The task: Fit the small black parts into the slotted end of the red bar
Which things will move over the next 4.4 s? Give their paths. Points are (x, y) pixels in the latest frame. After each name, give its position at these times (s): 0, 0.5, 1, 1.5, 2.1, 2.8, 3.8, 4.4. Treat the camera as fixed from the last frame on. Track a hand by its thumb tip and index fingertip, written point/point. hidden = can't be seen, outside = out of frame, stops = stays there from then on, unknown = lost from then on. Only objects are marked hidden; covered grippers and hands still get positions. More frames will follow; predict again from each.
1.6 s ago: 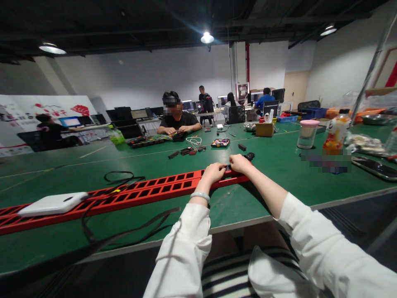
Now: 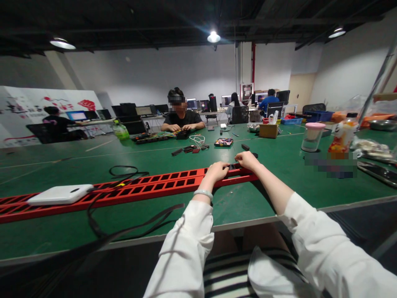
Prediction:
small black plastic part: (237, 161) (232, 166) stops
right hand: (238, 160)/(235, 160) (237, 165)/(235, 165) (238, 167)/(234, 167) (239, 168)/(235, 166) (238, 168)/(235, 165) (237, 169)/(235, 166) (235, 167)/(234, 167) (239, 162)/(237, 162)

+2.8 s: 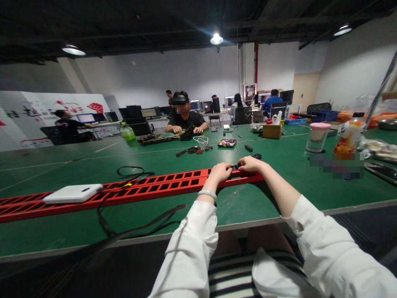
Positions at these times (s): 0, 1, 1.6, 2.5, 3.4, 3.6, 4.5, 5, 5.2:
right hand: (241, 169)/(238, 166) (238, 167)/(238, 167) (242, 162)/(241, 162) (241, 161)/(241, 165) (240, 162)/(241, 165) (239, 162)/(241, 165) (244, 160)/(240, 159) (243, 164)/(241, 155) (244, 165)/(242, 158)

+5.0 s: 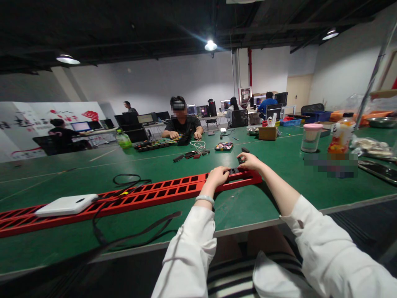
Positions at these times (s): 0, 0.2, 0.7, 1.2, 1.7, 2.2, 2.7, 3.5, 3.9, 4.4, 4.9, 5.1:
left hand: (229, 173)/(231, 169) (229, 172)/(232, 169) (231, 171)/(233, 168) (240, 179)/(240, 169) (240, 178)/(240, 170) (240, 178)/(240, 170) (239, 178)/(240, 170) (240, 179)/(239, 170) (239, 179)/(240, 170) (244, 179)/(243, 169) (246, 178)/(244, 169) (246, 176)/(243, 174)
right hand: (240, 168)/(238, 159) (241, 168)/(239, 161) (241, 170)/(237, 165) (240, 170)/(236, 167) (240, 171)/(236, 167) (240, 172)/(236, 167) (242, 172)/(236, 168) (242, 163)/(244, 167) (238, 165)/(241, 169) (241, 165)/(242, 167) (242, 163)/(240, 162) (242, 163)/(238, 159)

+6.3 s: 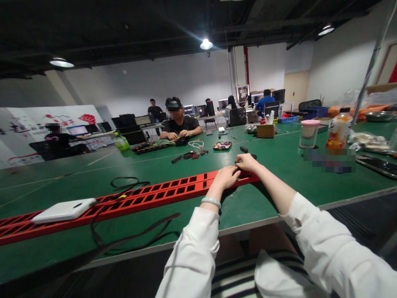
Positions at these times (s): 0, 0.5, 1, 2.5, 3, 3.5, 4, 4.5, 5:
small black plastic part: (237, 165) hidden hidden (224, 172) (224, 172) (224, 172) (226, 175) hidden hidden
left hand: (240, 172)/(240, 171) (240, 172)/(240, 171) (240, 172)/(239, 171) (225, 178)/(227, 174) (225, 178)/(227, 174) (225, 178)/(227, 175) (228, 172)/(226, 175) (228, 174)/(226, 176) (230, 178)/(225, 171)
right hand: (238, 164)/(237, 164) (237, 165)/(237, 164) (238, 165)/(237, 164) (229, 183)/(223, 175) (229, 183)/(223, 175) (229, 183)/(224, 176) (228, 183)/(227, 177) (228, 185)/(226, 179) (228, 180)/(226, 179)

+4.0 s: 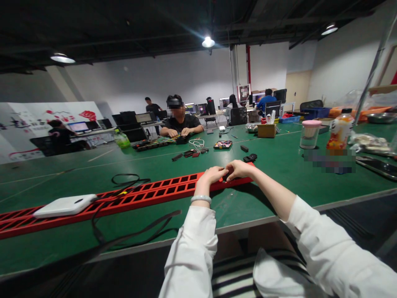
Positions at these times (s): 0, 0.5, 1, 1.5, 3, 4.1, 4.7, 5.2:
small black plastic part: hidden hidden hidden (246, 159) (243, 159) (231, 168) (231, 170) (232, 173)
left hand: (228, 171)/(226, 174) (228, 173)/(226, 174) (230, 176)/(225, 170) (229, 176)/(218, 167) stops
right hand: (228, 182)/(227, 175) (228, 183)/(226, 177) (228, 178)/(226, 178) (252, 158)/(248, 157) (244, 163)/(242, 163) (230, 178)/(228, 170) (232, 179)/(231, 171) (232, 182)/(229, 173)

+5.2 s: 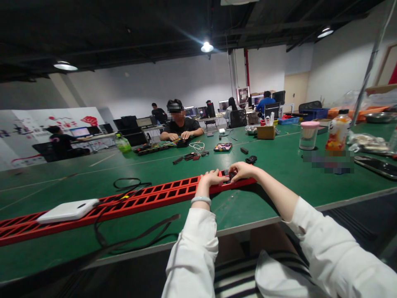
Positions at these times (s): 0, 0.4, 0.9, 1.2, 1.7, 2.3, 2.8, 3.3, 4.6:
right hand: (232, 184)/(230, 176) (232, 185)/(229, 177) (231, 185)/(230, 177) (231, 185)/(229, 177) (230, 182)/(228, 179) (230, 182)/(229, 180) (230, 177)/(229, 178) (230, 178)/(232, 181) (244, 160)/(248, 165)

